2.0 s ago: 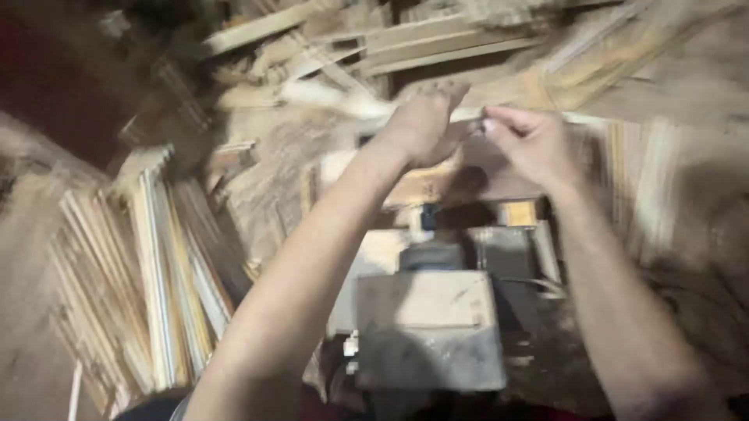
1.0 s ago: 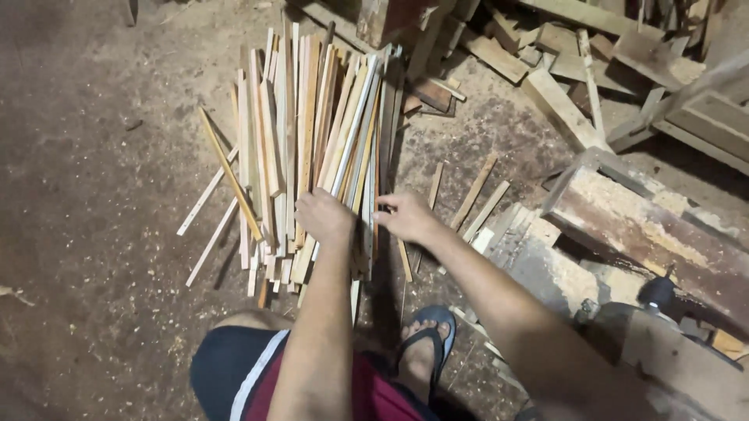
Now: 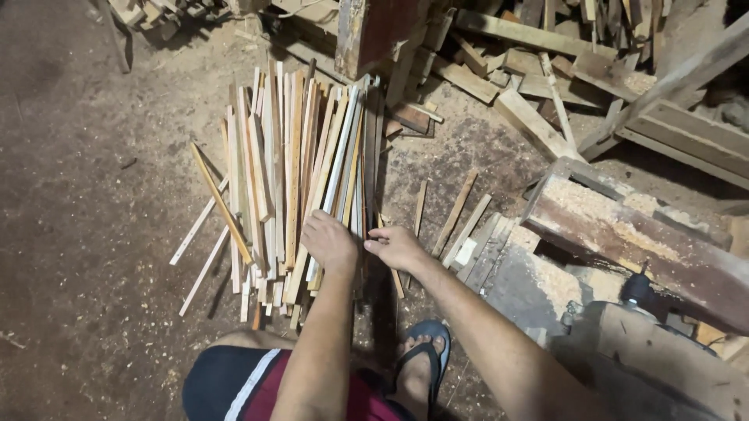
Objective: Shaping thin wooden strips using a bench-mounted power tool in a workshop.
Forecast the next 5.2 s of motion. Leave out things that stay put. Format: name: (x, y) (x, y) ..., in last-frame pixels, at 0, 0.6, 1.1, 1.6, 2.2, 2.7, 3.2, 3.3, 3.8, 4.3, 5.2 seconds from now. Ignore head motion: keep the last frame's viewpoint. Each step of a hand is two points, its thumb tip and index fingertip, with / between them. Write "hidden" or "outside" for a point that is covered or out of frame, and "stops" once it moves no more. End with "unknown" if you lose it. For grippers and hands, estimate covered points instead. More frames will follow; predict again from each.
long thin pale wooden strip: (335, 181) (340, 189) (501, 151) outside outside outside outside outside outside outside outside
left hand: (324, 219)/(324, 222) (330, 222)/(327, 222) (400, 208)/(392, 202) (556, 205)/(553, 194) (575, 227)/(582, 219) (589, 241)/(591, 238) (593, 251)/(595, 245) (597, 252)/(601, 247) (615, 254)/(613, 249) (610, 255)/(615, 249) (618, 256)/(624, 253)
right hand: (365, 246)/(370, 233) (362, 231)/(366, 223) (437, 166)/(441, 175) (686, 203)/(676, 212) (736, 257)/(721, 263) (723, 282)/(712, 296) (659, 277)/(675, 269) (664, 279)/(680, 271) (675, 278)/(681, 272) stops

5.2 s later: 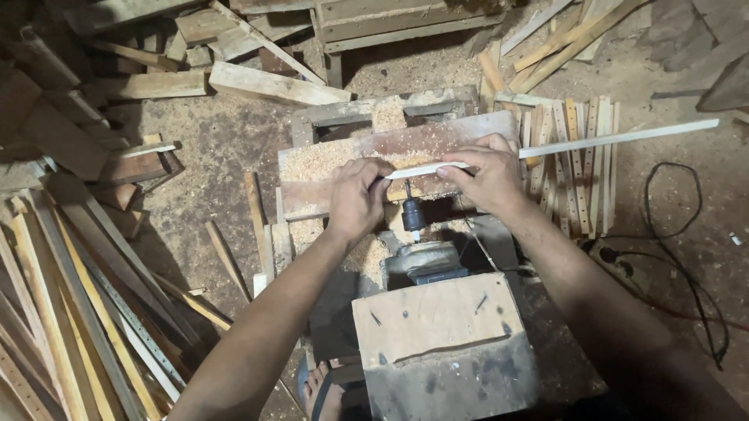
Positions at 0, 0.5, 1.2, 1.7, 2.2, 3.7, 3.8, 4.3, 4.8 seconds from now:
right hand: (442, 173)/(444, 160) (443, 176)/(447, 161) (447, 175)/(453, 163) (447, 176)/(454, 166) (449, 180)/(453, 170) (447, 182)/(453, 172) (448, 182)/(454, 171) (447, 183)/(454, 173) (446, 176)/(451, 166)

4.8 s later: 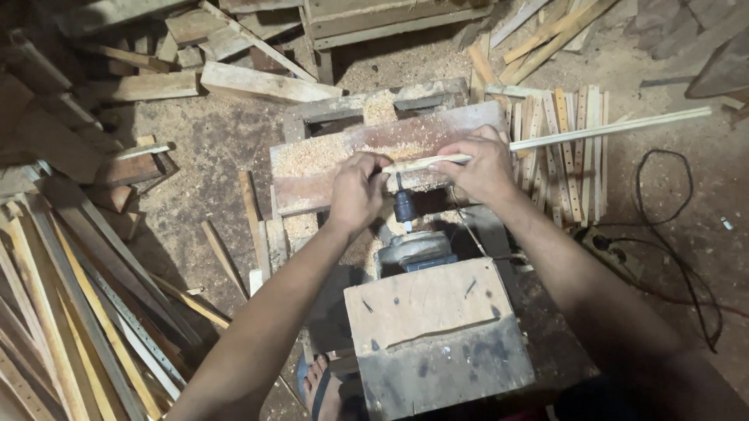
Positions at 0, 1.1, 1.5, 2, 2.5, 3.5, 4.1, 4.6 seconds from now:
long thin pale wooden strip: (534, 141) (522, 146) (522, 148) (513, 142) (513, 146) (509, 153) (499, 148) (498, 153)
left hand: (389, 178)/(388, 170) (375, 185)/(376, 180) (375, 187)/(377, 181) (377, 180)/(377, 172) (372, 184)/(371, 177) (375, 189)/(372, 183) (357, 185)/(355, 179) (359, 189)/(356, 183)

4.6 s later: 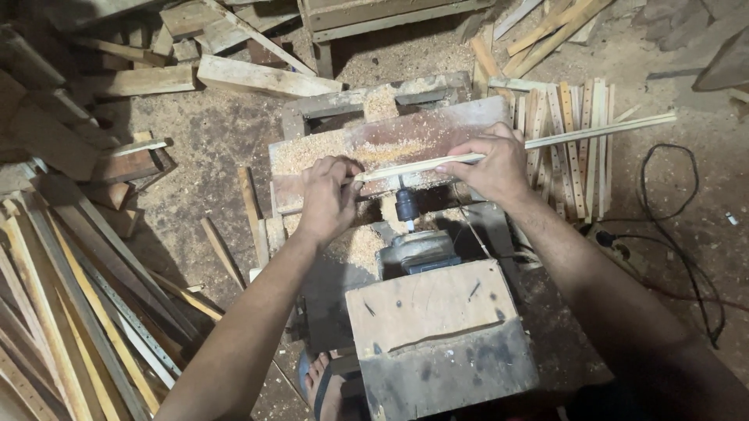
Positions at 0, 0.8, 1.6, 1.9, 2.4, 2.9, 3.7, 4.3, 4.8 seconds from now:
long thin pale wooden strip: (501, 150) (487, 143) (486, 149) (486, 152) (484, 156) (474, 148) (472, 153) (470, 161) (462, 151)
left hand: (358, 186)/(355, 181) (372, 178)/(372, 171) (372, 183)/(368, 178) (373, 186)/(369, 181) (374, 188)/(369, 182) (366, 181)/(365, 172) (365, 183)/(362, 179) (369, 190)/(364, 185) (369, 181)/(366, 172)
right hand: (444, 170)/(454, 158) (430, 165)/(439, 151) (427, 169)/(436, 157) (427, 172)/(436, 159) (430, 176)/(438, 163) (438, 164)/(447, 151) (436, 168)/(446, 154) (437, 175)/(448, 163) (438, 163)/(448, 151)

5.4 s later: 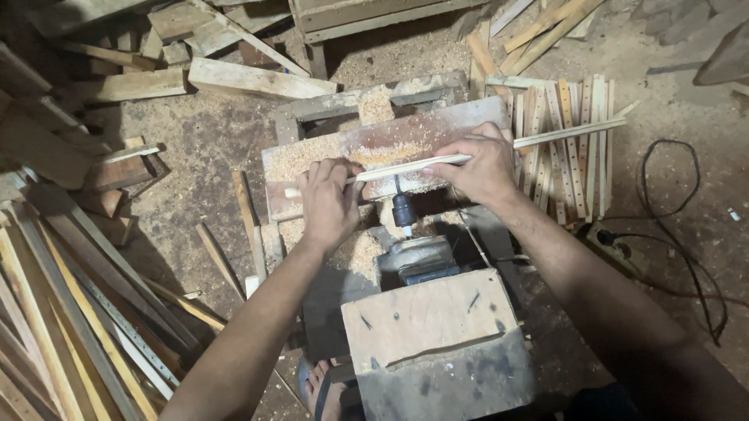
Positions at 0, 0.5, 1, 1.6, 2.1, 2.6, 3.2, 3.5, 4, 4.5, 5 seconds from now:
long thin pale wooden strip: (456, 157) (456, 163) (447, 151) (441, 159) (440, 164) (441, 168) (422, 161) (422, 164) (423, 169) (424, 169) (407, 164)

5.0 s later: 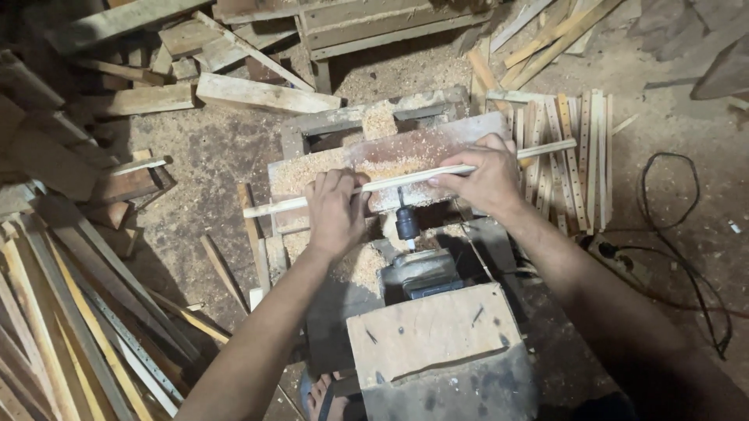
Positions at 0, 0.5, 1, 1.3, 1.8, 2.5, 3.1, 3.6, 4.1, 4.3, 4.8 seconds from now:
long thin pale wooden strip: (411, 178) (410, 180) (410, 184) (412, 190) (394, 181) (394, 188) (394, 187) (380, 186) (379, 191) (379, 194) (369, 186)

